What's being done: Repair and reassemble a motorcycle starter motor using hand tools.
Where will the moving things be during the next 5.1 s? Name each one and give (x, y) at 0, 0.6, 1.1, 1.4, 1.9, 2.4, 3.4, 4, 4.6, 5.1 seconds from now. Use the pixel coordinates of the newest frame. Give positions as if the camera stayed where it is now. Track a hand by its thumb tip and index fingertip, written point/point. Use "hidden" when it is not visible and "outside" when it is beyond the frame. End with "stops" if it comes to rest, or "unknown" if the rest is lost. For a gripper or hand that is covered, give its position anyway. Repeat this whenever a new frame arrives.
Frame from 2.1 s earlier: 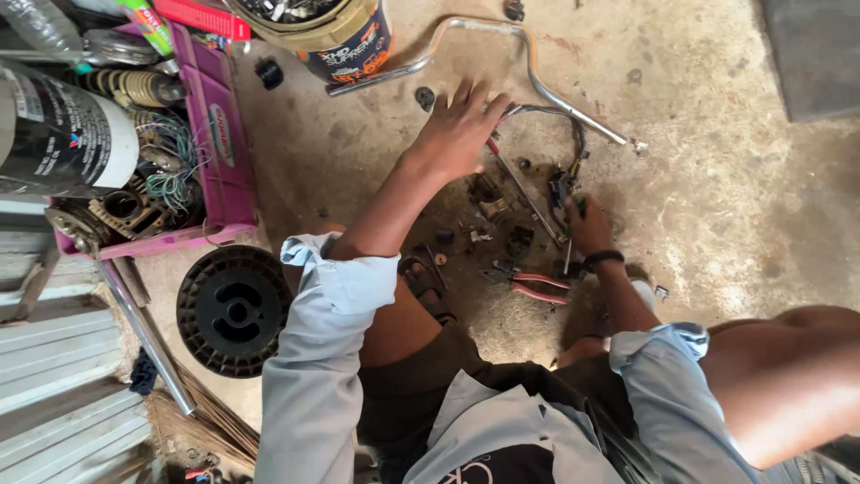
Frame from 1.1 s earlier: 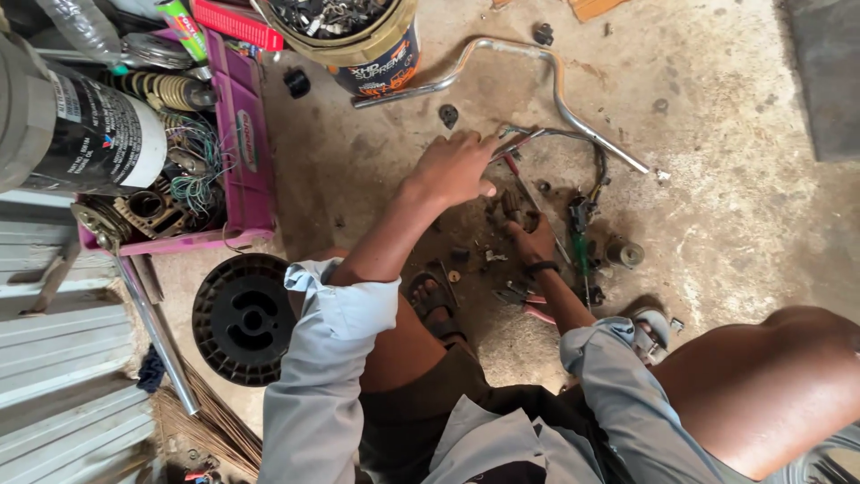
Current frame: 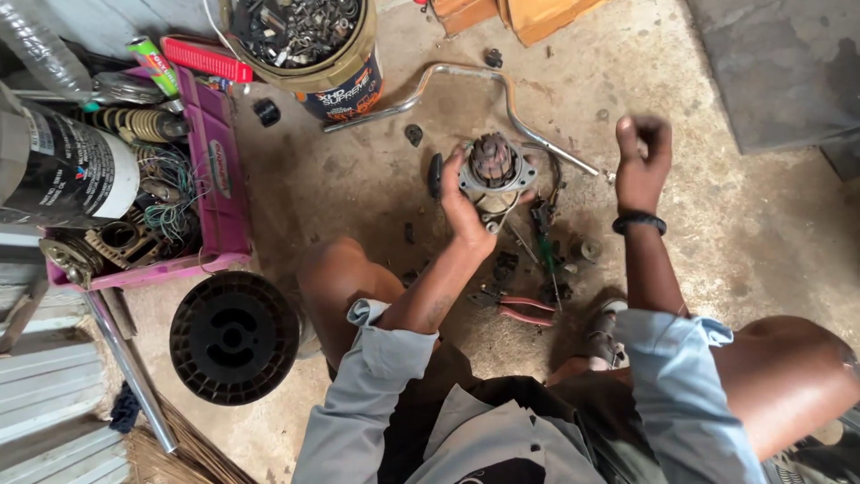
starter motor housing with armature: (494, 175) (510, 194) (535, 194) (531, 189) (522, 184) (513, 191) (510, 174) (507, 164) (510, 173) (519, 173)
cylindrical metal motor cover: (587, 251) (598, 221) (689, 139) (659, 167) (598, 177) (573, 184) (574, 179) (556, 186) (554, 186) (581, 180)
left hand: (456, 152)/(494, 140) (466, 170)/(482, 175) (494, 179)/(505, 167) (488, 179)/(503, 171) (492, 184)/(504, 179) (498, 186)/(519, 191) (492, 181)/(500, 210) (496, 188)/(509, 188) (490, 192)/(506, 193) (503, 180)/(517, 175)
right hand: (620, 120)/(631, 119) (618, 209)/(627, 210) (709, 189)/(750, 135) (689, 201)/(693, 190) (631, 232)/(632, 235) (597, 244)/(604, 232) (552, 215)/(566, 173) (535, 219)/(551, 181) (528, 220)/(548, 181) (552, 223)/(579, 172)

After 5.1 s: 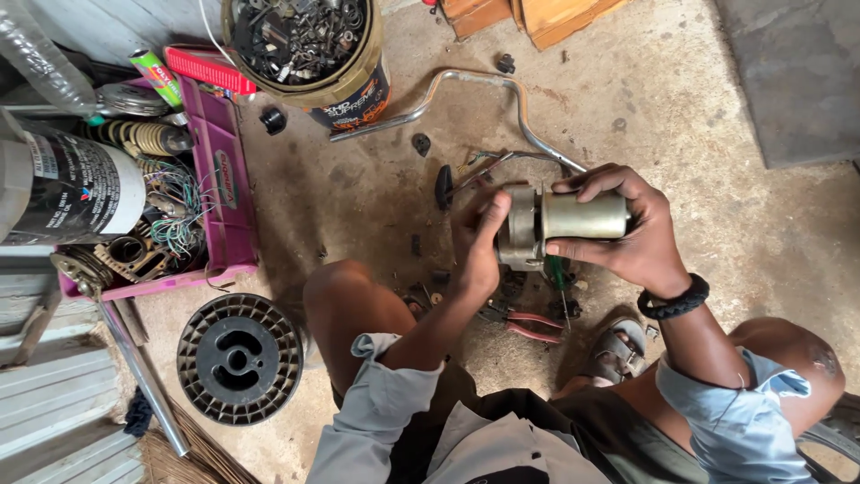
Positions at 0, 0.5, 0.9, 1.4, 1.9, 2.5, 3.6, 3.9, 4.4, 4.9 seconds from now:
starter motor housing with armature: (517, 227) (529, 239) (519, 247) (517, 251) (520, 254) (537, 258) (524, 269) (521, 255) (532, 260) (534, 262)
cylindrical metal motor cover: (583, 216) (594, 226) (571, 235) (565, 250) (567, 250) (589, 238) (579, 264) (570, 236) (589, 252) (586, 249)
left hand: (503, 200)/(518, 193) (533, 246)/(524, 187) (506, 207)/(508, 247) (496, 206)/(528, 213) (500, 201)/(518, 232) (536, 206)/(546, 209) (526, 217)/(543, 249) (514, 204)/(543, 219) (520, 211)/(544, 229) (530, 205)/(560, 218)
right hand: (553, 248)/(582, 197) (587, 223)/(592, 193) (583, 208)/(580, 213) (579, 221)/(578, 233) (580, 220)/(585, 233) (617, 199)/(610, 213) (588, 246)/(601, 260) (577, 213)/(589, 205) (655, 245)/(616, 251) (642, 223)/(614, 246)

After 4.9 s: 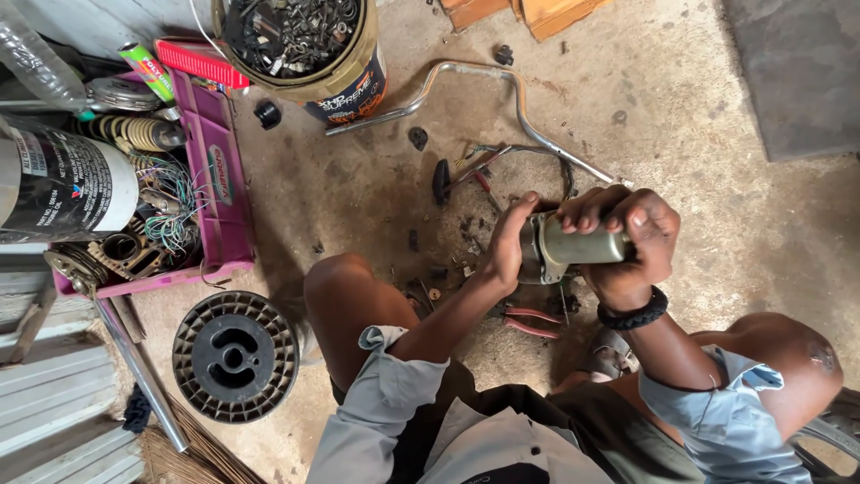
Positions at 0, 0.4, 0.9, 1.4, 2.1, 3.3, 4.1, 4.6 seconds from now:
starter motor housing with armature: (532, 254) (534, 256) (534, 256) (530, 265) (533, 278) (519, 264) (521, 246) (523, 252)
cylindrical metal motor cover: (583, 242) (584, 246) (579, 247) (575, 253) (572, 262) (535, 242) (524, 207) (530, 216)
left hand: (528, 196)/(559, 209) (529, 204)/(562, 210) (526, 209)/(544, 223) (529, 208)/(558, 223) (522, 234)/(543, 243) (487, 199)/(560, 205) (478, 186)/(538, 187) (475, 180)/(540, 181)
right hand: (640, 215)/(612, 238) (641, 215)/(613, 238) (629, 223)/(608, 236) (622, 235)/(601, 251) (544, 245)/(557, 249) (672, 171)/(631, 146) (534, 218)/(522, 184) (523, 202)/(524, 185)

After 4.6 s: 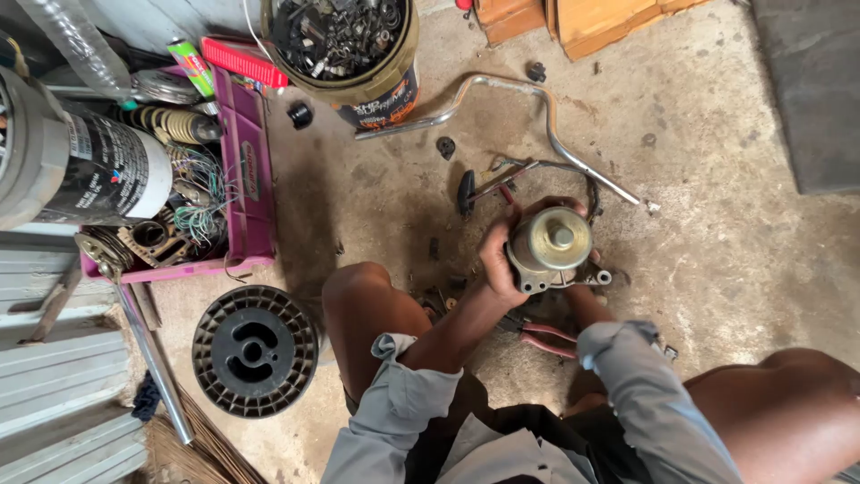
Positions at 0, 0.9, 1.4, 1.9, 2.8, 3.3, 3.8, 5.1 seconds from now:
cylindrical metal motor cover: (558, 238) (577, 240) (583, 237) (583, 240) (580, 230) (581, 236) (568, 219) (555, 252)
small metal screw: hidden (564, 290) (563, 287) (561, 288) (564, 280) (560, 280) (558, 268) hidden
left hand: (505, 199)/(570, 204) (526, 205)/(584, 206) (516, 205)/(585, 209) (525, 207)/(589, 206) (519, 203)/(581, 205) (505, 204)/(585, 208) (493, 197)/(551, 188) (498, 192)/(588, 213)
right hand: (547, 222)/(548, 205) (577, 299)/(587, 288) (583, 311)/(588, 289) (581, 301)/(583, 292) (565, 300)/(584, 273) (563, 307)/(584, 280) (721, 186)/(691, 198) (643, 130)/(627, 135)

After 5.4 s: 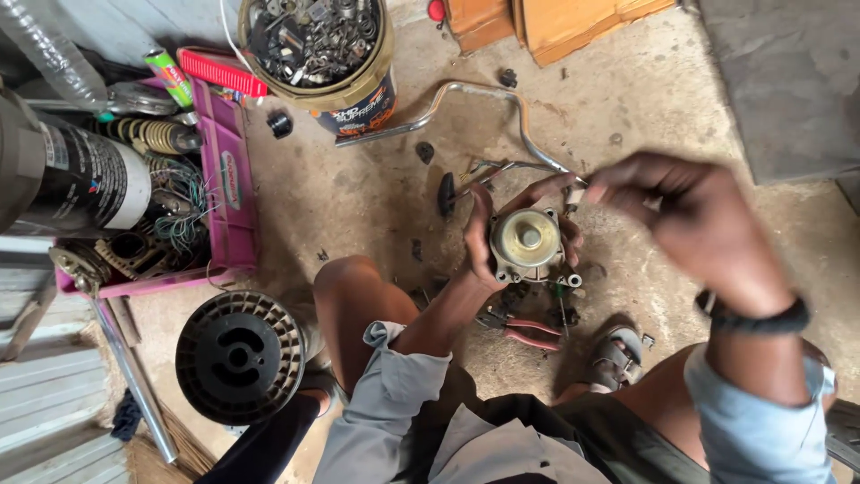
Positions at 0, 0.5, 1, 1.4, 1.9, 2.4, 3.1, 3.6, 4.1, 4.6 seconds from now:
cylindrical metal motor cover: (527, 238) (538, 241) (531, 228) (534, 227) (537, 228) (541, 232) (544, 234) (544, 230) (544, 225) (541, 223)
small metal screw: (580, 184) (569, 217) (565, 220) hidden hidden hidden hidden hidden hidden hidden
left hand: (467, 186)/(570, 179) (476, 189)/(571, 184) (474, 185)/(570, 190) (472, 184)/(569, 181) (474, 186)/(569, 184) (474, 188)/(575, 181) (479, 190)/(566, 196) (479, 188)/(568, 187) (479, 186)/(565, 190) (480, 187)/(554, 184)
right hand: (613, 190)/(598, 182) (580, 231)/(575, 215) (573, 238)/(570, 220) (565, 234)/(576, 194) (571, 234)/(590, 191) (573, 237)/(587, 187) (571, 240)/(587, 191) (573, 241)/(585, 200) (572, 231)/(585, 193) (570, 228)/(585, 193)

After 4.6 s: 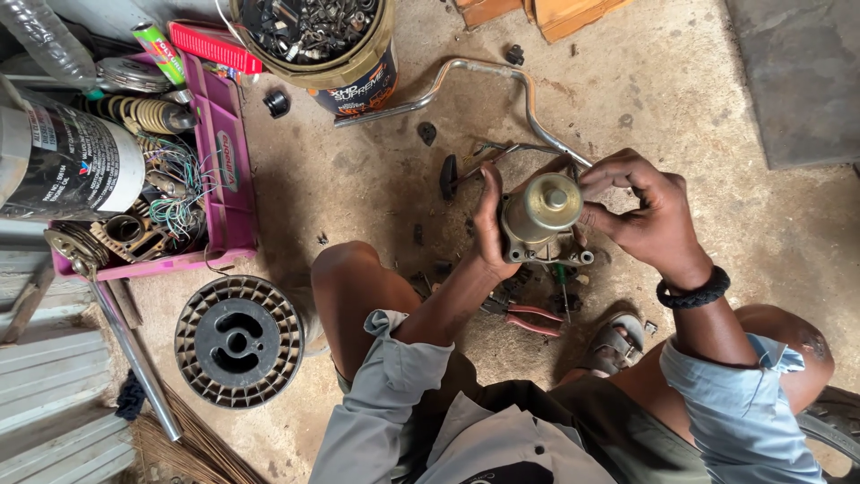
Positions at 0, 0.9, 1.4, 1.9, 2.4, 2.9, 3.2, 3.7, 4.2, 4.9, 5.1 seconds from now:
starter motor housing with armature: (537, 250) (550, 253) (568, 254) (485, 214) (487, 218) (469, 207) (470, 206) (482, 207) (477, 206) (500, 211) (501, 214)
cylindrical metal motor cover: (546, 207) (556, 204) (575, 205) (466, 158) (476, 164) (448, 155) (449, 150) (465, 149) (455, 148) (489, 158) (493, 161)
green-handled screwdriver: (562, 278) (562, 278) (562, 278) (562, 278) (562, 278) (562, 278) (562, 278) (561, 246) (557, 266) hidden hidden
left hand: (482, 169)/(560, 166) (488, 185)/(534, 182) (503, 183)/(567, 189) (414, 149)/(461, 139) (418, 153)/(459, 135) (394, 140)/(463, 120) (398, 136)/(463, 112) (415, 135)/(489, 113) (407, 138)/(468, 115) (435, 144)/(473, 129) (436, 146)/(468, 132)
right hand: (576, 212)/(592, 176) (486, 209)/(492, 195) (474, 270)/(479, 262) (516, 259)/(522, 258) (551, 247)/(573, 244) (537, 254)/(543, 235) (601, 248)/(615, 248) (546, 251)/(576, 260) (598, 234)/(581, 234) (513, 202)/(518, 200) (504, 190)/(508, 188)

